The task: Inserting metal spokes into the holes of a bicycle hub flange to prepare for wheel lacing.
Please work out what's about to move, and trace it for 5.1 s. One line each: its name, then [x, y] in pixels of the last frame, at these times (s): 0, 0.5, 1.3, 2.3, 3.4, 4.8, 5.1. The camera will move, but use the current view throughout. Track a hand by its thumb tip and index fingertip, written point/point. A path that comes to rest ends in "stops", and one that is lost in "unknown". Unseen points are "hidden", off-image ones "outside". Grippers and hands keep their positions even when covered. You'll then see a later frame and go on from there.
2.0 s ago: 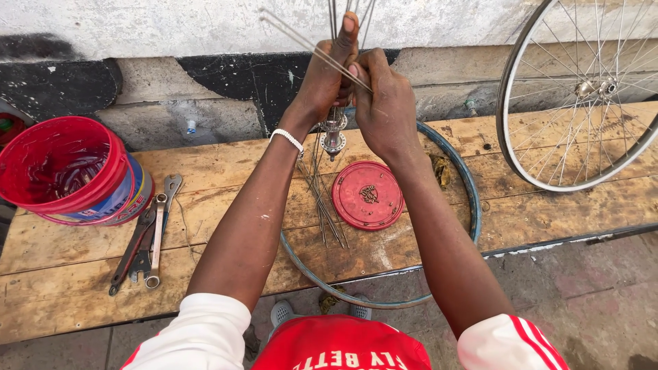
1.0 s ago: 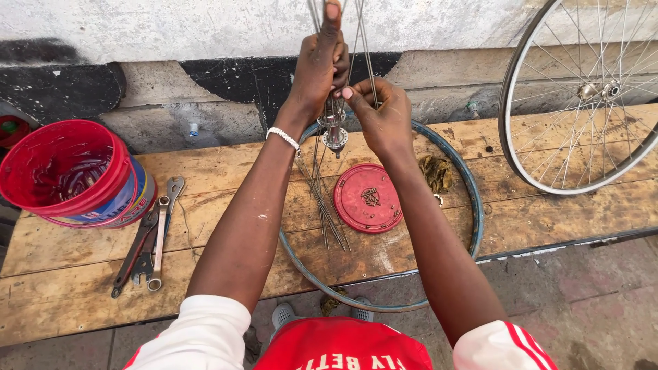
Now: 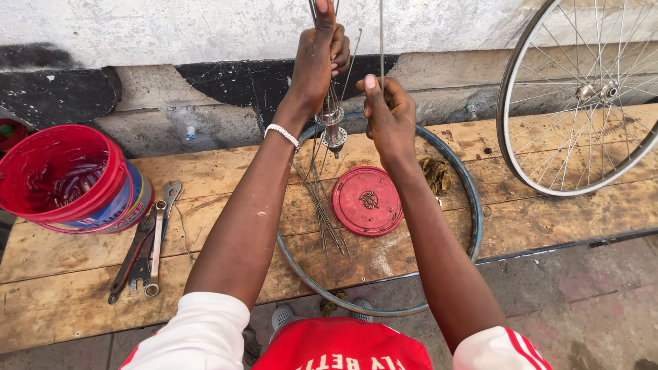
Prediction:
silver bicycle hub with spokes: [332, 124] [331, 124] [335, 127] [329, 124] [335, 132] [325, 149] [320, 147]
few thin metal spokes: [381, 72] [360, 87] [387, 69] [394, 76] [383, 66] [341, 165] [337, 174]
left hand: [325, 14]/[332, 61] [325, 8]/[329, 55] [352, 20]/[368, 50] [375, 35]/[372, 48] [365, 25]/[384, 55] [333, 39]/[358, 76] [318, 35]/[348, 74]
right hand: [371, 79]/[359, 89] [339, 104]/[340, 104] [384, 69]/[387, 75] [383, 64]/[380, 72] [369, 62]/[368, 77] [326, 169]/[320, 161] [328, 185]/[327, 176]

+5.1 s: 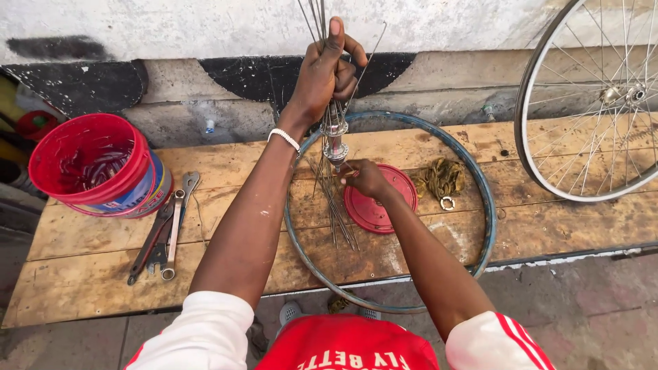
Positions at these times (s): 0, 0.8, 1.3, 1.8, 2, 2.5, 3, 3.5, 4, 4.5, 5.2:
silver bicycle hub with spokes: [334, 139] [323, 132] [324, 126] [321, 121] [331, 123] [339, 127] [341, 123] [343, 125] [339, 133] [336, 135] [345, 131]
few thin metal spokes: [350, 171] [347, 172] [365, 166] [399, 145] [396, 99] [377, 88] [390, 93] [393, 91] [383, 84] [405, 87] [428, 51]
left hand: [337, 28]/[365, 68] [313, 24]/[341, 60] [315, 12]/[341, 49] [312, 4]/[338, 41] [327, 9]/[350, 47] [341, 14]/[367, 46] [334, 10]/[359, 52] [331, 11]/[358, 52] [389, 58]/[387, 52] [378, 54]/[380, 68] [333, 22]/[354, 56]
right hand: [340, 181]/[339, 173] [350, 177]/[342, 172] [369, 169]/[362, 166] [395, 143]/[396, 158] [389, 99]/[378, 109] [351, 89]/[355, 94] [364, 87]/[362, 88] [388, 92]/[385, 97] [371, 90]/[367, 97] [387, 83]/[394, 69] [434, 49]/[414, 57]

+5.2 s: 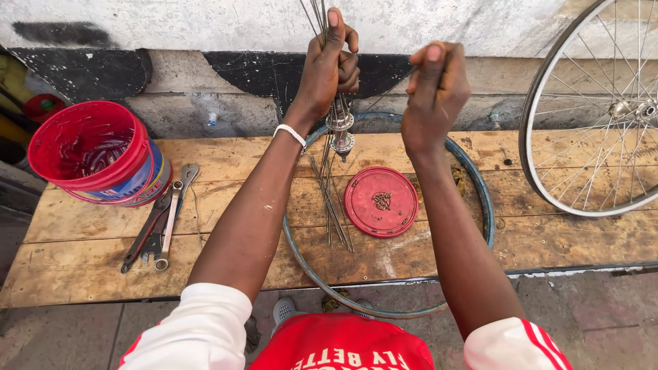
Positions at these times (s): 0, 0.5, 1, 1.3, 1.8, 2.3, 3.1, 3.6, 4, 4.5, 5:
few thin metal spokes: [430, 53] [418, 45] [400, 47] [398, 47] [383, 69] [393, 65] [382, 77] [385, 87] [394, 74] [404, 55] [369, 71]
left hand: [334, 19]/[355, 55] [349, 27]/[356, 73] [362, 25]/[367, 71] [360, 20]/[359, 72] [354, 19]/[352, 74] [354, 17]/[349, 73] [354, 22]/[356, 74] [360, 16]/[339, 62] [352, 11]/[339, 67] [370, 24]/[340, 65] [365, 24]/[351, 69]
right hand: [435, 52]/[416, 59] [420, 44]/[400, 59] [399, 42]/[390, 60] [392, 49]/[388, 52] [372, 63]/[385, 84] [380, 63]/[389, 84] [368, 75]/[379, 99] [368, 89]/[368, 97] [392, 70]/[373, 84] [401, 53]/[385, 70] [361, 67]/[368, 88]

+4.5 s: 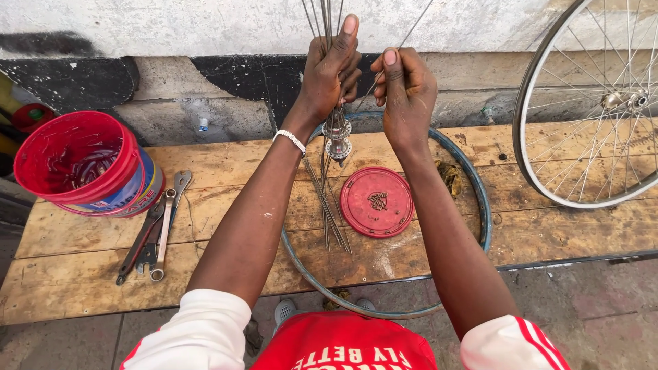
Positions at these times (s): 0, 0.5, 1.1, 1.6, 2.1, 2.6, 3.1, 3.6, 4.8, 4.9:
silver bicycle hub with spokes: [337, 138] [340, 137] [332, 137] [335, 137] [331, 126] [321, 125] [315, 119] [315, 115] [323, 119] [329, 126]
few thin metal spokes: [393, 56] [358, 73] [352, 88] hidden hidden hidden hidden hidden hidden hidden
small bunch of metal spokes: [328, 207] [328, 207] [328, 207] [328, 207] [328, 207] [328, 207] [322, 195] [340, 180] [385, 124] [379, 99]
left hand: [356, 25]/[328, 68] [351, 26]/[339, 72] [344, 24]/[327, 73] [359, 28]/[333, 73] [369, 34]/[352, 43] [318, 30]/[323, 52] [319, 33]/[312, 56] [311, 25]/[310, 48] [353, 24]/[343, 9] [365, 33]/[360, 23]
right hand: [390, 54]/[374, 71] [350, 69]/[358, 91] [344, 92]/[351, 100] [340, 111]/[354, 105] [324, 115]/[328, 118] [369, 126]/[359, 131] [325, 198]/[326, 195] [344, 181]/[341, 181] [386, 127]/[387, 120] [378, 116]/[382, 107]

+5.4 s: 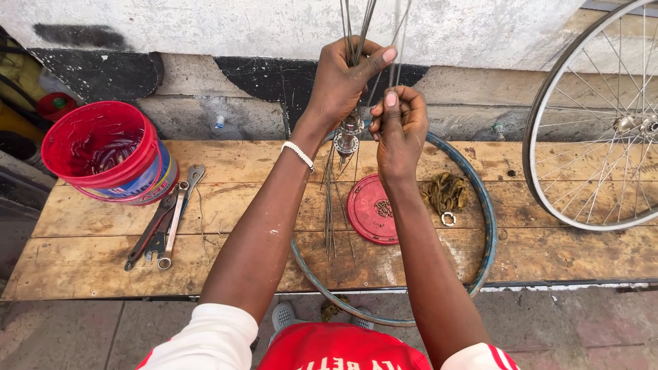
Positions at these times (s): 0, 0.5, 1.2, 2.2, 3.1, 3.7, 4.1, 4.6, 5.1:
silver bicycle hub with spokes: [349, 133] [350, 132] [349, 127] [356, 118] [348, 121] [343, 137] [353, 148] [355, 143] [357, 138]
small bunch of metal spokes: [394, 87] [405, 105] [428, 125] [405, 184] [395, 188] [445, 164] [506, 102] [497, 68] [425, 52]
left hand: [394, 53]/[381, 62] [377, 34]/[363, 61] [365, 32]/[367, 50] [340, 21]/[346, 38] [319, 18]/[325, 31] [349, 41]/[344, 55] [356, 50]/[369, 76] [365, 45]/[374, 72] [364, 31]/[372, 62]
right hand: [391, 94]/[390, 94] [406, 100]/[387, 118] [444, 89]/[431, 91] [400, 181]/[406, 168] [386, 180]/[391, 168] [467, 131]/[445, 130] [493, 51]/[469, 61] [467, 27]/[452, 32] [387, 32]/[387, 58]

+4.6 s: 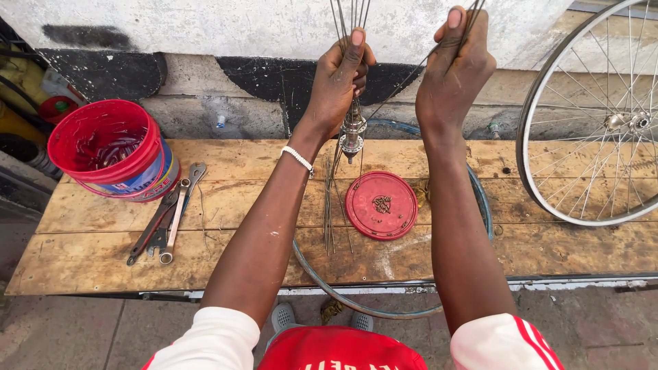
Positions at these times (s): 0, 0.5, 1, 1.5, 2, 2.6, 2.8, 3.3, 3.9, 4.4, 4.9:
silver bicycle hub with spokes: [352, 134] [354, 128] [356, 122] [354, 120] [351, 118] [353, 116] [359, 117] [357, 104] [357, 101] [362, 101] [368, 104]
small bunch of metal spokes: [463, 33] [412, 35] [406, 47] [401, 69] [396, 79] [410, 87] [405, 88] [377, 149] [372, 145] [374, 145] [379, 149]
left hand: [360, 39]/[370, 66] [360, 26]/[368, 56] [359, 16]/[362, 45] [378, 23]/[370, 36] [384, 35]/[381, 40] [384, 32]/[379, 36] [378, 24]/[372, 35] [346, 12]/[346, 25] [338, 7]/[338, 23] [341, 8]/[342, 21] [350, 17]/[352, 33]
right hand: [455, 21]/[441, 27] [381, 27]/[381, 52] [378, 41]/[378, 75] [400, 55]/[380, 71] [403, 64]/[381, 73] [391, 70]/[393, 75] [396, 73]/[394, 82] [381, 138]/[384, 135] [375, 134]/[377, 127] [379, 135]/[386, 134] [376, 122]/[379, 117]

